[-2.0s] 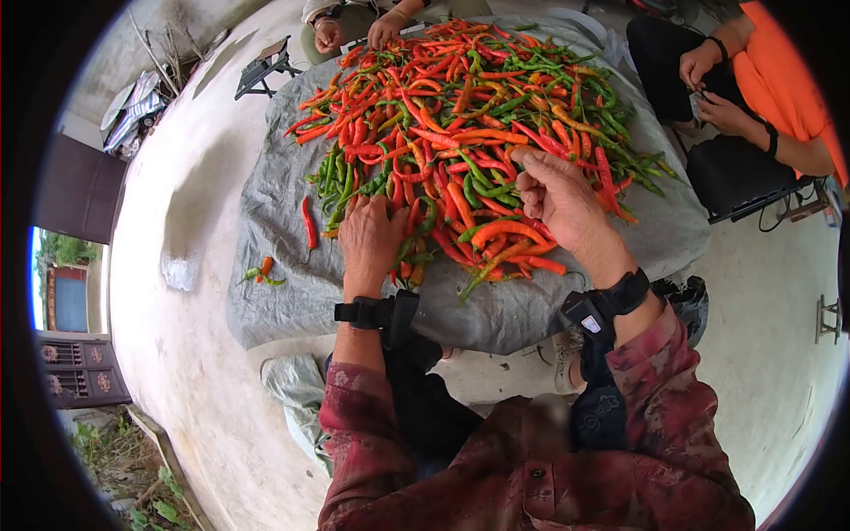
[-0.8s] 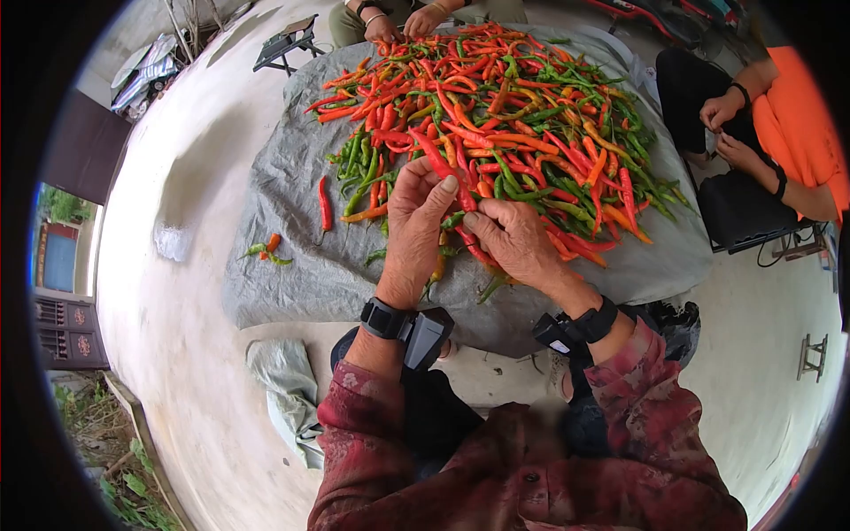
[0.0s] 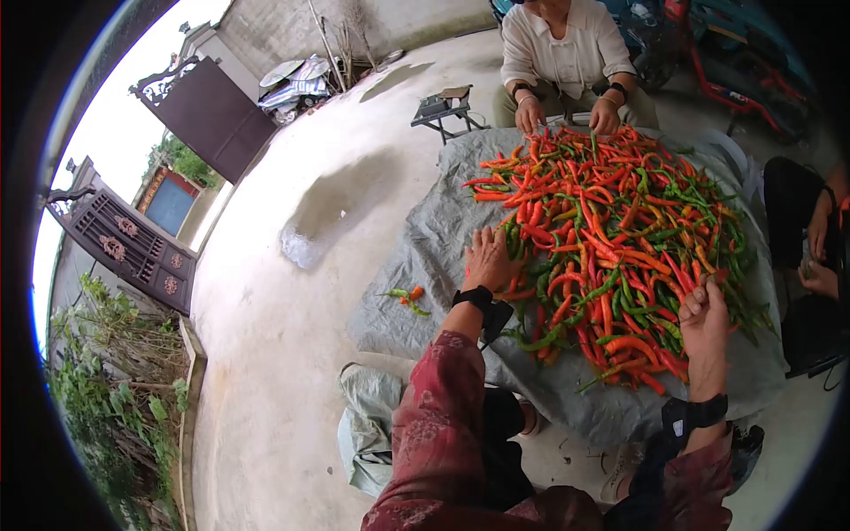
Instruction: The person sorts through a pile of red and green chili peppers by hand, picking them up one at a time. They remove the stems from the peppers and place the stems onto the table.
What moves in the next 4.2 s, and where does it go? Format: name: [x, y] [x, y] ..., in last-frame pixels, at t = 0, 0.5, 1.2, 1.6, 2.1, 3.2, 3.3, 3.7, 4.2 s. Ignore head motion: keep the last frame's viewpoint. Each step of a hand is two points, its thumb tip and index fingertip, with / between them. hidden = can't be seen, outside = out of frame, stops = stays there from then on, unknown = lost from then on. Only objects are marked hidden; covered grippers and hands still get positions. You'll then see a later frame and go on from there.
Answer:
short red chili pepper: [697, 272] [696, 266] [711, 263] [749, 319] stops
long red chili pepper: [495, 287] [495, 287] [495, 287] [495, 287] [495, 274] [601, 285] [608, 311] [619, 328] [628, 326]
orange chili pepper: hidden hidden hidden hidden hidden [623, 282] [630, 291] [631, 293] [647, 291]
long green chili pepper: hidden hidden [636, 322] [636, 322] [639, 305] [646, 282] [640, 283] [633, 281] [654, 283]
left hand: [519, 263]/[498, 226] [531, 256]/[511, 244] [598, 322]/[612, 290] [597, 314]/[602, 277] [504, 273]/[491, 257] [599, 289]/[597, 259] [612, 288]/[613, 264] [629, 291]/[632, 283] [630, 285]/[634, 281]
right hand: [713, 276]/[703, 274] [704, 279]/[695, 276] [708, 287]/[695, 300] [673, 305]/[680, 292] [665, 317]/[667, 306] [663, 313]/[661, 310] [658, 314]/[655, 313] [642, 318]/[641, 324] [640, 325]/[646, 329]

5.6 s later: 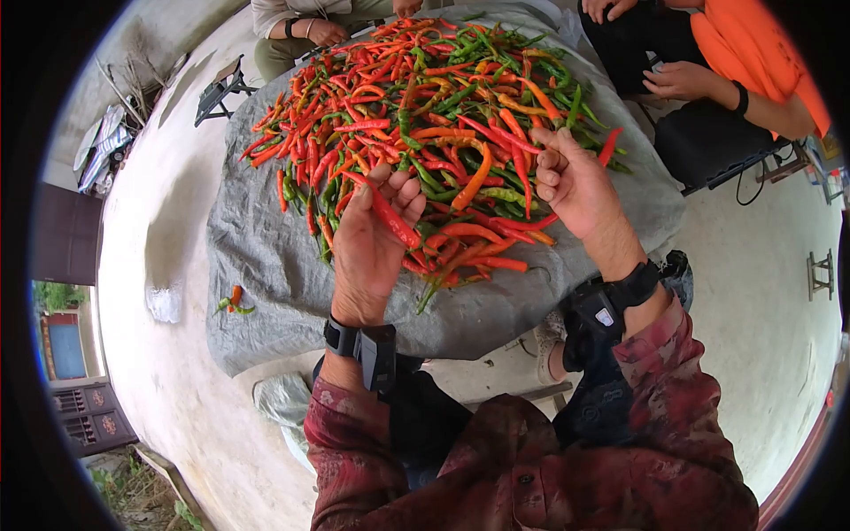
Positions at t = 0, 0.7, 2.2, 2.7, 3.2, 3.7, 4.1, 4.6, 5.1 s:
long red chili pepper: [389, 215] [488, 130] [532, 115] stops
curved green chili pepper: hidden hidden [424, 194] [427, 179] [484, 128] [529, 109] [577, 103] hidden hidden
light green chili pepper: hidden hidden [370, 266] [283, 206] [427, 191] [433, 204] [414, 182] [398, 198] [450, 105]
left hand: [358, 185]/[387, 169] [395, 216]/[400, 189] [379, 289]/[354, 238] [303, 213]/[290, 187] [417, 201]/[402, 168] [429, 202]/[423, 178] [389, 187]/[387, 175] [380, 197]/[380, 186] [374, 206]/[357, 174]
right hand: [563, 129]/[537, 135] [503, 172]/[513, 178] [444, 209]/[466, 221] [450, 198]/[468, 210] [501, 156]/[498, 163] [540, 143]/[536, 149] [549, 136]/[549, 116] [442, 204]/[441, 190] [471, 143]/[468, 148]

